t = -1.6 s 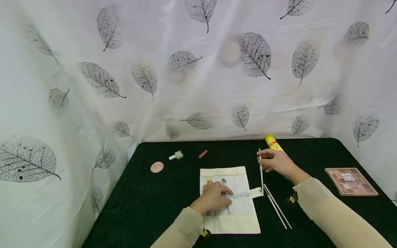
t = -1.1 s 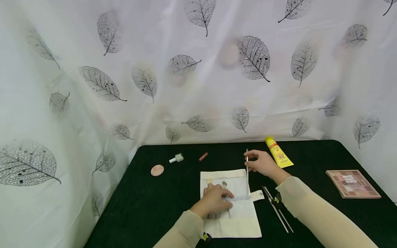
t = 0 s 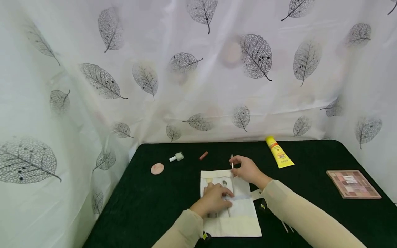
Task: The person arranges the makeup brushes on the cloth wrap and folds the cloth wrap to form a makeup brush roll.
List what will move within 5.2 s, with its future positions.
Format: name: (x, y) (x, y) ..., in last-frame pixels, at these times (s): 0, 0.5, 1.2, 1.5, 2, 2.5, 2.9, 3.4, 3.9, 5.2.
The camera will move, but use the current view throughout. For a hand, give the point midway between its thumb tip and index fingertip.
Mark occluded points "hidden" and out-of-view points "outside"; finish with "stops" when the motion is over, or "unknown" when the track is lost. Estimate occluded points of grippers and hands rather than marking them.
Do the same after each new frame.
slim white makeup brush: (233, 177) (234, 186) (235, 198) stops
right hand: (231, 166) (231, 174) (231, 184) (231, 188) (231, 193) (233, 187) (244, 179) (262, 182) (267, 191) (267, 187)

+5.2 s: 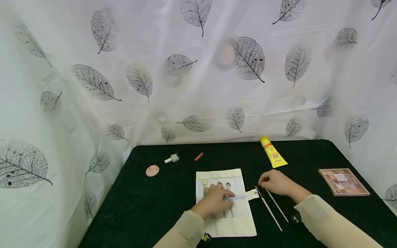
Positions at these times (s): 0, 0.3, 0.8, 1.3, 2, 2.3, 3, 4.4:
slim white makeup brush: (275, 203) (267, 190) (256, 178) (240, 175) (232, 178) (233, 178) (235, 187) (237, 200)
right hand: (261, 186) (259, 175) (252, 162) (240, 158) (229, 165) (231, 162) (232, 176) (236, 187)

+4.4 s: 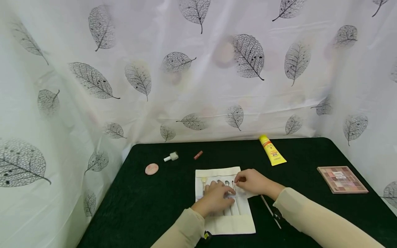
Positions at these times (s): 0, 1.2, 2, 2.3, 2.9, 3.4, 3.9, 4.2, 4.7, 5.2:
slim white makeup brush: (268, 207) (271, 208) (269, 195) (264, 179) (245, 166) (238, 173) (239, 182) (240, 187) (241, 195) (242, 199)
right hand: (236, 185) (256, 192) (260, 183) (259, 167) (243, 155) (235, 163) (235, 173) (235, 176) (236, 184) (236, 191)

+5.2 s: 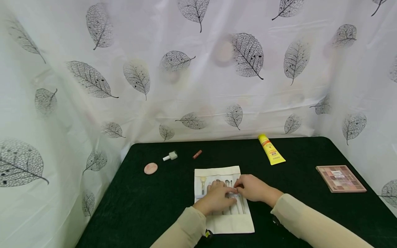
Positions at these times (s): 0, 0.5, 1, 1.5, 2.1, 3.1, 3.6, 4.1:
cream cloth brush wrap: (224, 200) (224, 201) (224, 200) (222, 200) (222, 200) (240, 205) stops
slim white makeup brush: (241, 199) (241, 199) (236, 182) stops
left hand: (238, 198) (237, 199) (230, 190) (205, 170) (200, 171) (209, 223) (208, 229) (225, 233)
right hand: (236, 190) (236, 193) (244, 186) (256, 204) (252, 224) (261, 177) (264, 188) (253, 234)

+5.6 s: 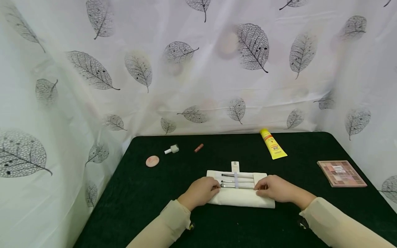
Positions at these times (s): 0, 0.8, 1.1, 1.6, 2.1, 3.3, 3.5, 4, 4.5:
cream cloth brush wrap: (239, 190) (238, 188) (239, 184) (241, 180) (242, 181) (241, 182) (241, 182) (241, 183) (237, 182)
left hand: (220, 191) (230, 200) (229, 187) (225, 175) (236, 182) (237, 179) stops
right hand: (255, 194) (252, 204) (254, 190) (254, 175) (253, 175) (234, 174) (236, 175) stops

